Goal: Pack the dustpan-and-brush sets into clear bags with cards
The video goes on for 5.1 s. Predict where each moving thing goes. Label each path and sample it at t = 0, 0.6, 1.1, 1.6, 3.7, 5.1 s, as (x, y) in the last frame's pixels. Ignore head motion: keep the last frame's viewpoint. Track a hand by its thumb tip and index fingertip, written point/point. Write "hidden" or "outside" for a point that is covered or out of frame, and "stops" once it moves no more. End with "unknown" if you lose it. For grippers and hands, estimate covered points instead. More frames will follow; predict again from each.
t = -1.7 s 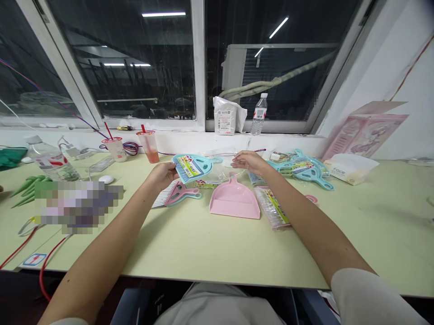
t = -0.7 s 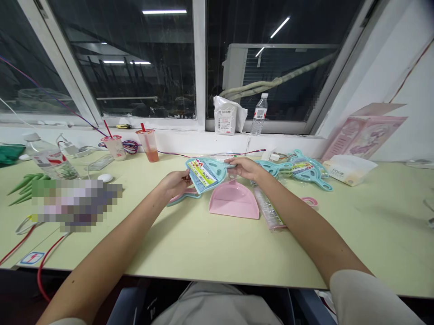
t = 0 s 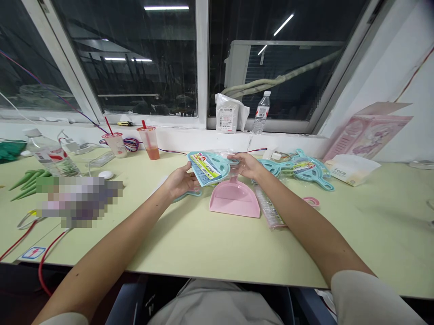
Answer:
teal dustpan-and-brush set in clear bag: (212, 168) (211, 168) (213, 166) (215, 167) (230, 210) (236, 208)
left hand: (192, 161)/(202, 169) (192, 165)/(194, 164) (187, 164)/(186, 164) (193, 167)/(198, 164) (215, 190)/(212, 188) (212, 185)/(214, 183)

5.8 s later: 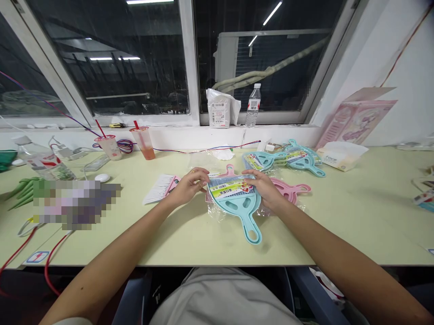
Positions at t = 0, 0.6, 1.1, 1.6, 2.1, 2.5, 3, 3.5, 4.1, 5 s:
teal dustpan-and-brush set in clear bag: (235, 199) (235, 197) (236, 196) (236, 195) (234, 196) (234, 206) (236, 205) (233, 200) (231, 195) (228, 191)
left hand: (210, 184)/(209, 182) (210, 177)/(206, 182) (211, 179)/(208, 179) (214, 183)/(208, 188) (215, 187)/(204, 190) (214, 189)/(205, 191) (215, 189)/(206, 192) (213, 189)/(203, 191) (209, 185)/(202, 188) (206, 182)/(200, 186)
right hand: (243, 181)/(243, 173) (244, 176)/(246, 170) (245, 176)/(246, 170) (245, 176)/(247, 169) (246, 172)/(243, 167) (220, 184)/(210, 185) (227, 182)/(213, 186) (237, 179)/(226, 186) (248, 177)/(235, 182) (246, 175)/(239, 176)

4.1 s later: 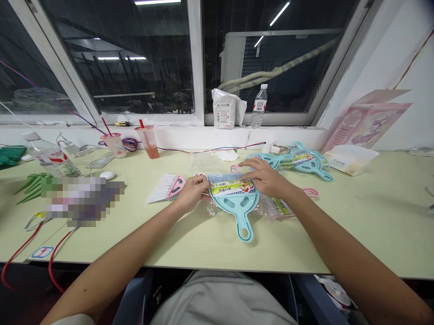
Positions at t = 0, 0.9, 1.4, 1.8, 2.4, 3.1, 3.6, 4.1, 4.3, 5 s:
teal dustpan-and-brush set in clear bag: (235, 197) (232, 193) (229, 187) (229, 185) (230, 188) (233, 190) (231, 188) (233, 192) (232, 190) (231, 193)
left hand: (214, 185)/(206, 189) (211, 183)/(205, 186) (208, 179)/(200, 184) (208, 179)/(199, 183) (210, 181)/(201, 185) (211, 181)/(203, 186) stops
right hand: (253, 179)/(240, 183) (251, 176)/(244, 177) (250, 175)/(240, 166) (252, 170)/(244, 162) (257, 159)/(256, 161) (252, 166)/(259, 166) (251, 168)/(252, 172) (254, 173)/(254, 179) (253, 168)/(254, 176) (238, 176)/(228, 177)

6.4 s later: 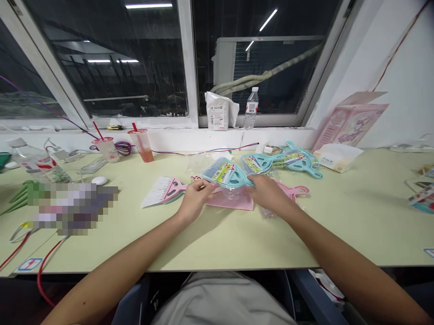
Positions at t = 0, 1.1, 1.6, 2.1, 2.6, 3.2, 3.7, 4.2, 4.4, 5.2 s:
teal dustpan-and-brush set in clear bag: (229, 175) (277, 196) (274, 196) (282, 192) stops
pink dustpan: (231, 198) (231, 198) (231, 198) (228, 193) (231, 189) (230, 201) (229, 199) (229, 200) (237, 195) (234, 196)
pink brush with white bristles: (167, 190) (167, 190) (167, 190) (157, 188) (179, 200) (231, 198) (229, 195) (230, 195) (238, 189) (237, 191)
left hand: (218, 185)/(211, 193) (218, 199)/(219, 203) (206, 188)/(210, 187) (191, 189)/(192, 192) (196, 168)/(198, 165) (227, 166)/(220, 163) (223, 181)/(222, 185) (219, 177)/(217, 184) (199, 172)/(201, 174) (198, 180)/(201, 180)
right hand: (250, 188)/(249, 186) (297, 191)/(287, 186) (274, 178)/(263, 170) (246, 183)/(245, 185) (247, 176)/(244, 173) (233, 182)/(231, 181) (233, 182)/(234, 183) (233, 183)/(232, 185) (241, 177)/(240, 179) (239, 183)/(241, 182)

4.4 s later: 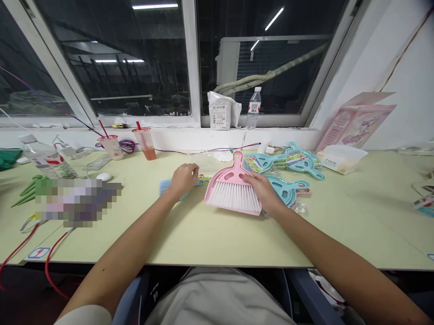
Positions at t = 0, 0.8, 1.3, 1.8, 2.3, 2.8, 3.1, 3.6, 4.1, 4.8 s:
yellow-green printed label card: (205, 179) (206, 178) (203, 174) (230, 176) (233, 193) (235, 195) (235, 195) (235, 196) (238, 202) (237, 199)
left hand: (199, 171)/(202, 172) (199, 178)/(202, 178) (193, 166)/(194, 167) (213, 168)/(210, 169) (216, 181)/(218, 182) (218, 184)/(220, 186) (218, 185)/(219, 186) (217, 184)/(218, 186) (230, 196)/(233, 195) (224, 191)/(231, 186)

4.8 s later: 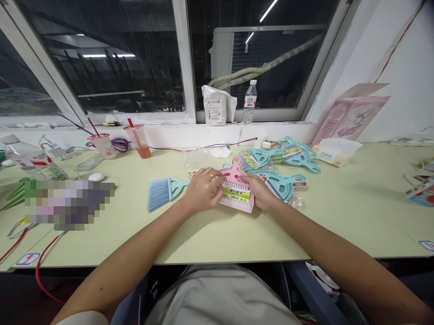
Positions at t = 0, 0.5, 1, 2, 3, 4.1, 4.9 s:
pink dustpan: (236, 189) (229, 189) (229, 188) (231, 178) (221, 179) (187, 162) (189, 165)
pink brush with white bristles: (235, 180) (231, 179) (231, 179) (235, 172) (227, 175) (193, 160) (195, 163)
yellow-green printed label card: (234, 195) (229, 191) (230, 190) (229, 179) (217, 179) (184, 162) (186, 165)
clear plastic bag: (201, 159) (201, 159) (200, 159) (208, 171) (212, 180) (199, 169) (199, 174)
left hand: (220, 188)/(227, 182) (185, 165)/(186, 163) (182, 155)/(183, 154) (198, 173)/(199, 176) (204, 175)/(210, 172) (173, 162)/(177, 155) (176, 164)/(181, 157)
right hand: (236, 179)/(238, 177) (236, 179)/(239, 177) (238, 178)/(241, 175) (243, 174)/(247, 170) (234, 177)/(237, 175) (228, 178)/(234, 179) (226, 183)/(229, 183)

